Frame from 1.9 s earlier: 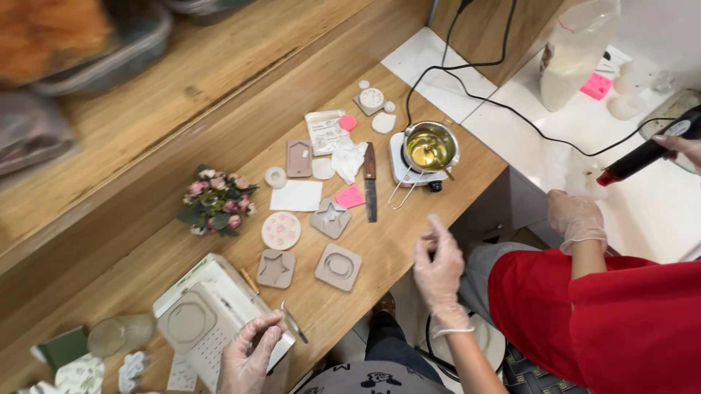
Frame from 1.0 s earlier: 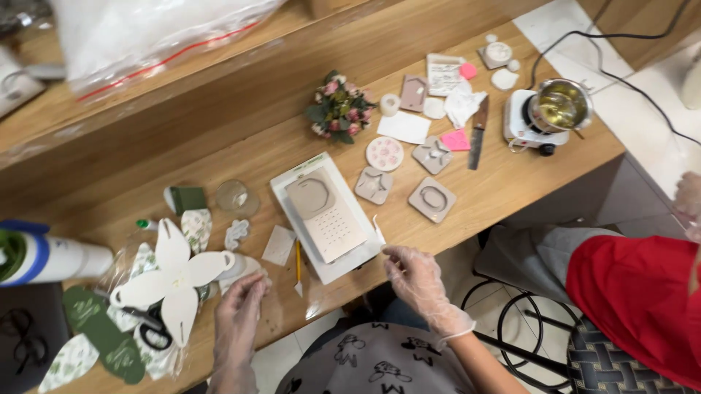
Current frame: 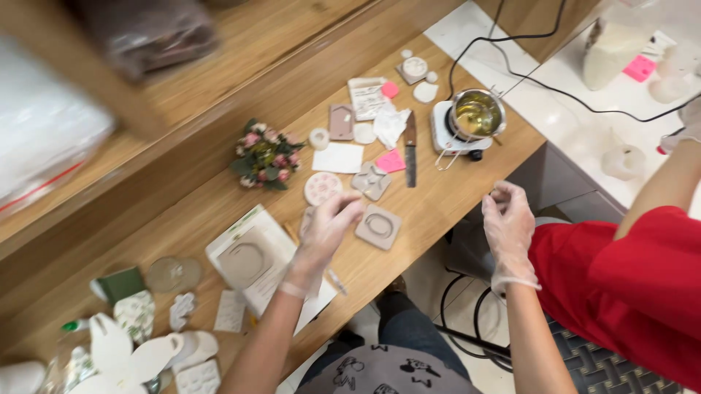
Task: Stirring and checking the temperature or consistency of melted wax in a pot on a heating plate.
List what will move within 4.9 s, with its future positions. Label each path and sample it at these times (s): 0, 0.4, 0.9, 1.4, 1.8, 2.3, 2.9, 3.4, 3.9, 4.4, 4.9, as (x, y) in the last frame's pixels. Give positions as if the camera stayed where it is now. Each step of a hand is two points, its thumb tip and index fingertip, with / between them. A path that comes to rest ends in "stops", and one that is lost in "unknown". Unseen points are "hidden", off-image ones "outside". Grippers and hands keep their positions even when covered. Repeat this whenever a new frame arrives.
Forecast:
small steel melting pot with wire handle: (476, 115) (478, 112) (478, 110) (479, 102) (439, 112) (415, 124) (484, 103) (487, 104) (484, 106) (645, 118) (645, 118)
long thin gold stirring spoon: (489, 131) (489, 131) (493, 116) (514, 98) (451, 98) (430, 113) (516, 103) (524, 99) (522, 97) (517, 115) (517, 115)
left hand: (367, 205)/(365, 197) (455, 138)/(442, 152) (454, 137)/(465, 156) (447, 135)/(455, 157) (402, 153)/(414, 178) (387, 161)/(395, 186) (462, 138)/(454, 154) (467, 136)/(460, 150) (464, 137)/(453, 147) (410, 139)/(401, 138) (268, 269)/(270, 261)
right hand: (483, 200)/(496, 187) (489, 156)/(495, 136) (502, 136)/(499, 125) (511, 114)/(506, 103) (457, 113)/(454, 110) (446, 126)/(440, 122) (516, 136)/(518, 133) (513, 130)/(514, 128) (512, 135)/(513, 130) (501, 165)/(503, 159) (395, 242)/(393, 233)

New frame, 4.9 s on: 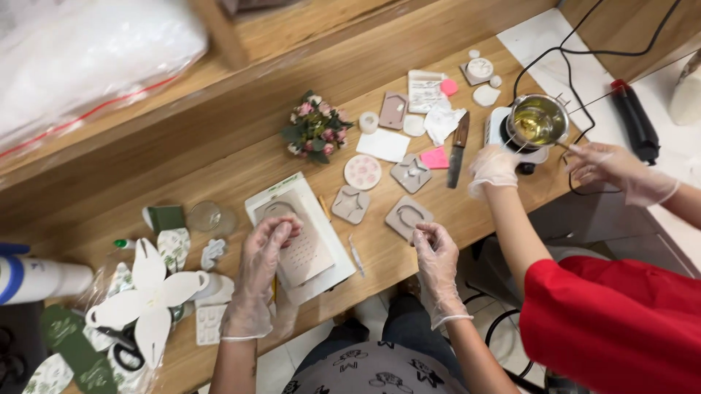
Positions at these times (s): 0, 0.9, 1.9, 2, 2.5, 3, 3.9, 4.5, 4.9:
left hand: (289, 225)/(293, 220) (250, 253)/(258, 246) (372, 226)/(381, 224) (378, 228)/(384, 227) (357, 233)/(364, 230) (269, 265)/(278, 256) (274, 247)/(283, 242) (336, 227)/(346, 221) (487, 172)/(476, 177)
right hand: (416, 235)/(417, 226) (404, 264)/(401, 257) (627, 307)/(658, 293) (625, 308)/(667, 296) (604, 285)/(653, 273) (626, 206)/(645, 205) (558, 199)/(594, 196) (496, 221)/(493, 205) (545, 205)/(540, 192)

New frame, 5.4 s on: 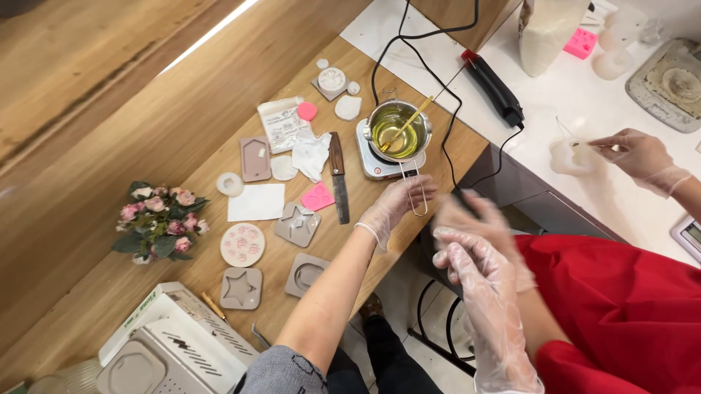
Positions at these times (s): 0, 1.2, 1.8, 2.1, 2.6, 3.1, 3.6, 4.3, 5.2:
small steel melting pot with wire handle: (398, 131) (387, 137) (276, 251) outside outside outside outside outside outside
long thin gold stirring spoon: (407, 123) (407, 123) (407, 123) (222, 263) (131, 372) (128, 361) (151, 344) (150, 335) (136, 350)
left hand: (418, 177)/(430, 178) (400, 176)/(404, 189) (318, 283)/(330, 304) outside outside outside outside outside outside
right hand: (453, 249)/(442, 239) (453, 245)/(446, 230) (375, 183)/(369, 162) (227, 265)/(218, 249) (107, 393)/(96, 393) outside (127, 386)/(114, 384) (137, 357)/(126, 355) (121, 362)/(111, 363)

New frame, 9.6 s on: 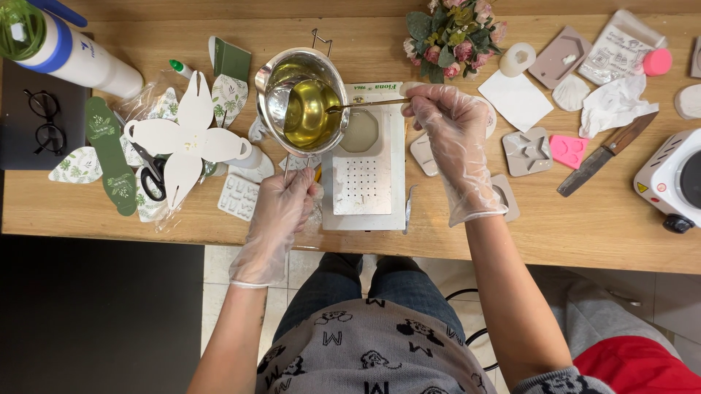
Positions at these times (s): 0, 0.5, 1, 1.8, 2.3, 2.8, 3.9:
right hand: (414, 101)/(406, 94) (414, 98)/(406, 91) (418, 96)/(410, 88) (420, 97)/(412, 90) (418, 97)/(412, 91) (419, 96)/(413, 91) (431, 102)/(426, 92)

